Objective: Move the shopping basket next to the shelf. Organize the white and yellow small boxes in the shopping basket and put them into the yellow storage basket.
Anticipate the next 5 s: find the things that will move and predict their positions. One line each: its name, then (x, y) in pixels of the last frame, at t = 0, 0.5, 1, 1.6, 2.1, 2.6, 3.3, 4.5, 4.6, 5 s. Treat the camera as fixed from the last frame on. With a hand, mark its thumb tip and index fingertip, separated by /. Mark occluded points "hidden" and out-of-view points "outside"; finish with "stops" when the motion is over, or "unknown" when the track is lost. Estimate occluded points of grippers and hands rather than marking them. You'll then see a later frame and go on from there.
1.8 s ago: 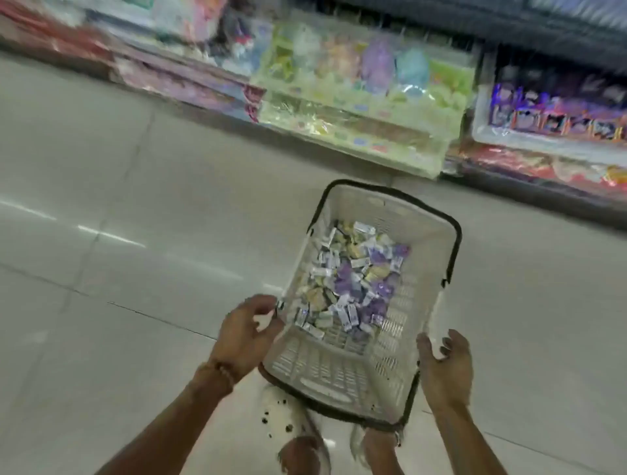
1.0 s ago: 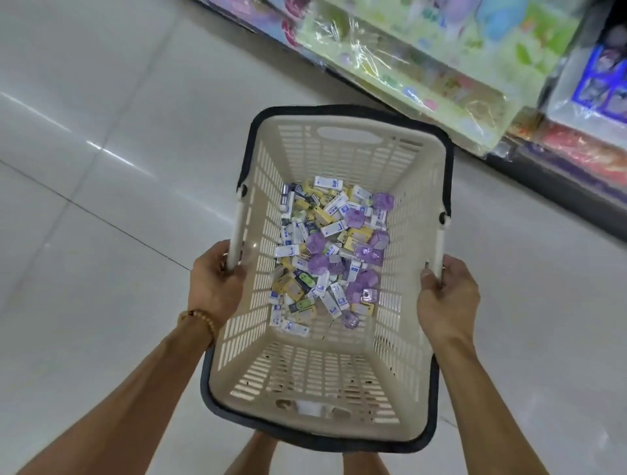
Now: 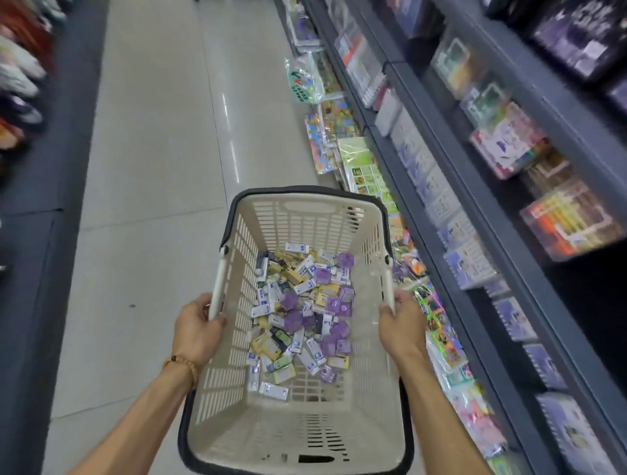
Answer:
beige shopping basket with black handles: (302, 333) (273, 122) (239, 5) outside outside outside outside outside stops
left hand: (225, 316)/(229, 301) (218, 110)/(217, 105) outside outside outside outside outside outside outside outside
right hand: (383, 306)/(384, 296) (328, 95)/(330, 94) outside outside outside outside outside outside outside outside

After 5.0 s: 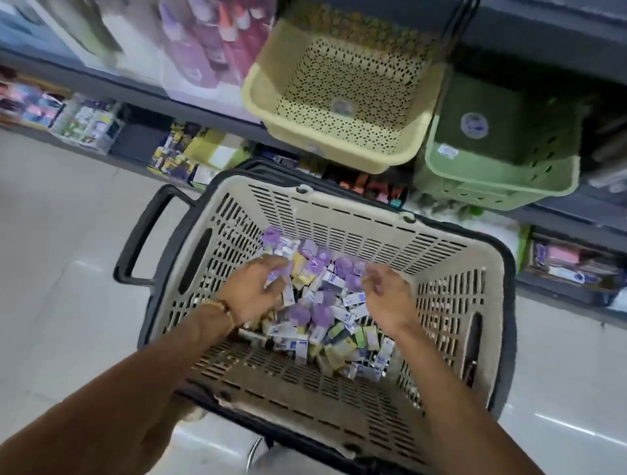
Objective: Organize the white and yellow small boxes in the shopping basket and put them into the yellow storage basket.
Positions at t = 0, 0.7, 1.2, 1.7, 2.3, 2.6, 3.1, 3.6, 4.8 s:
small white box with blue label: hidden hidden hidden hidden hidden hidden (308, 268) (305, 256) (286, 243)
left hand: (284, 276)/(287, 258) (305, 286)/(307, 239) (275, 309)/(290, 296) (291, 295)/(300, 249) (311, 308)/(330, 271) (304, 302)/(317, 293) (303, 278)/(319, 255) (307, 274)/(294, 233) (287, 251)/(279, 248)
right hand: (365, 273)/(360, 263) (314, 281)/(322, 250) (338, 319)/(344, 309) (302, 282)/(306, 257) (346, 293)/(354, 279) (332, 305)/(322, 277) (338, 269)/(342, 261) (333, 276)/(328, 254) (296, 268)/(300, 255)

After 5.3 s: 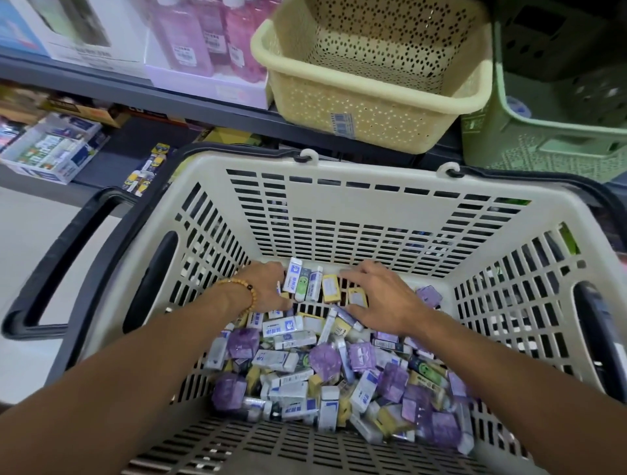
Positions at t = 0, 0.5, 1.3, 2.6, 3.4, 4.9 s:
small white box with blue label: (293, 275) (293, 275) (294, 280) (299, 255) hidden hidden
small white box with blue label: hidden hidden hidden (327, 276) (346, 264) hidden
left hand: (292, 306)/(285, 286) (279, 314)/(278, 287) (300, 289)/(299, 282) (306, 262)/(303, 261) (337, 284)/(328, 277) (325, 329)/(330, 305)
right hand: (344, 304)/(339, 268) (335, 289)/(318, 261) (321, 274)/(316, 267) (334, 287)/(337, 293) (359, 269)/(352, 272) (382, 299)/(376, 301)

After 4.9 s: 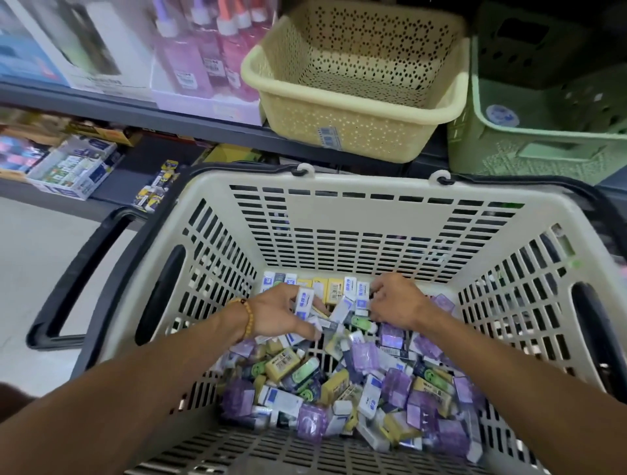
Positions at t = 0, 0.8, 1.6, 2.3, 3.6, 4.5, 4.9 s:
handful of small white boxes: (304, 309) (230, 326) (267, 315) (220, 323) (222, 337) (232, 341) (237, 336)
small white box with blue label: hidden hidden hidden hidden hidden (265, 309) (284, 291)
left hand: (319, 336)/(325, 313) (268, 321)/(264, 297) (301, 315)/(301, 290) (254, 319)/(250, 299) (247, 299)/(247, 312) (263, 310)/(266, 313) (248, 305)/(256, 300)
right hand: (378, 307)/(372, 309) (350, 288)/(347, 290) (322, 276)/(318, 282) (265, 285)/(260, 282) (279, 280)/(281, 274) (268, 297)/(264, 301) (301, 283)/(294, 284)

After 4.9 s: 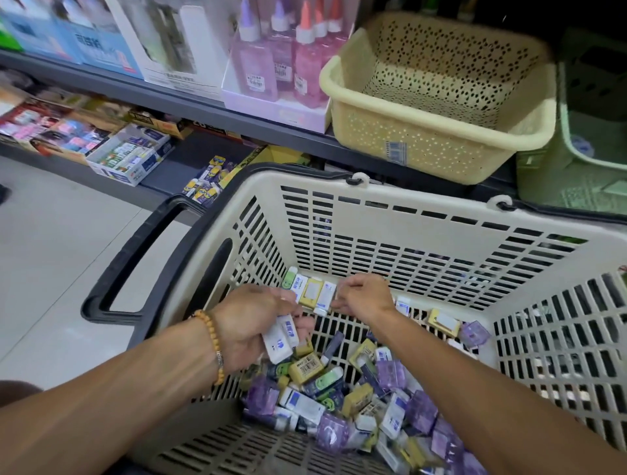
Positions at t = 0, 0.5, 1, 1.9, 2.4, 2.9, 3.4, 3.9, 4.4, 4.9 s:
handful of small white boxes: (281, 338) (302, 301) (320, 299) hidden hidden hidden hidden hidden hidden hidden
small white box with blue label: hidden hidden (350, 303) (399, 309) (411, 300) (410, 308) (410, 306) (365, 296) stops
handful of assorted small boxes: hidden hidden hidden hidden (332, 380) (338, 385) (350, 370) (326, 316) (329, 318) (320, 289)
small green and black box: hidden hidden hidden hidden hidden hidden hidden (363, 312) (362, 310) (384, 311)
left hand: (294, 309)/(302, 305) (303, 279)/(309, 271) (310, 298)/(310, 298) (299, 427)/(354, 365) (315, 406)/(350, 373) (334, 414)/(361, 380) (355, 390)/(370, 375) (356, 326)/(351, 308) (359, 318)/(346, 297) (347, 280)/(342, 274)
right hand: (340, 292)/(334, 292) (298, 321)/(300, 324) (357, 303)/(357, 304) (391, 303)/(391, 303) (404, 295)/(401, 293) (402, 305)/(404, 302) (405, 309)/(413, 302) (379, 294)/(372, 294) (364, 305)/(360, 299) (388, 312)/(391, 321)

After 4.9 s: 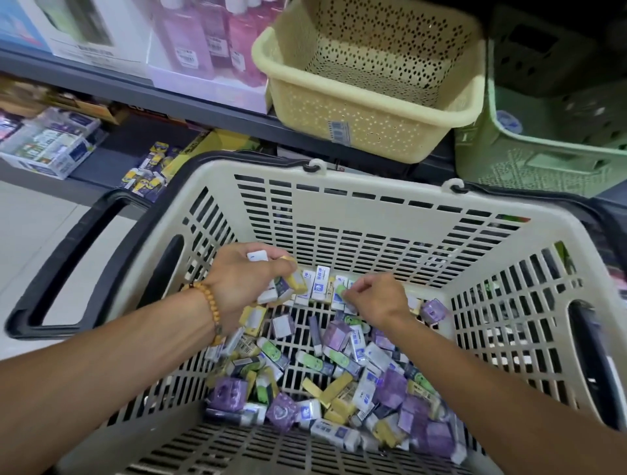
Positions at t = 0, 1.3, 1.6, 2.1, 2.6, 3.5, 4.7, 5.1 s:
handful of assorted small boxes: (271, 277) (270, 284) (277, 290) (289, 301) (285, 299) (225, 308) hidden hidden
small green and black box: (339, 293) (326, 282) stops
small yellow box: (294, 280) (336, 289) stops
small yellow box: hidden (294, 281) (316, 275) (360, 293) (358, 291) (358, 291) hidden hidden
small yellow box: hidden hidden hidden hidden hidden hidden (256, 288) (367, 287)
left hand: (298, 265)/(293, 260) (292, 282)/(289, 274) (303, 276)/(303, 273) (317, 294)/(312, 288) (318, 298)/(305, 285) (239, 313)/(230, 299) (245, 277)/(246, 274) (334, 368)/(344, 319)
right hand: (345, 293)/(347, 302) (343, 270)/(347, 290) (318, 281)/(316, 279) (361, 295)/(368, 294) (379, 287)/(367, 276) (260, 272)/(256, 274) (258, 254)/(255, 277) (360, 293)/(362, 299)

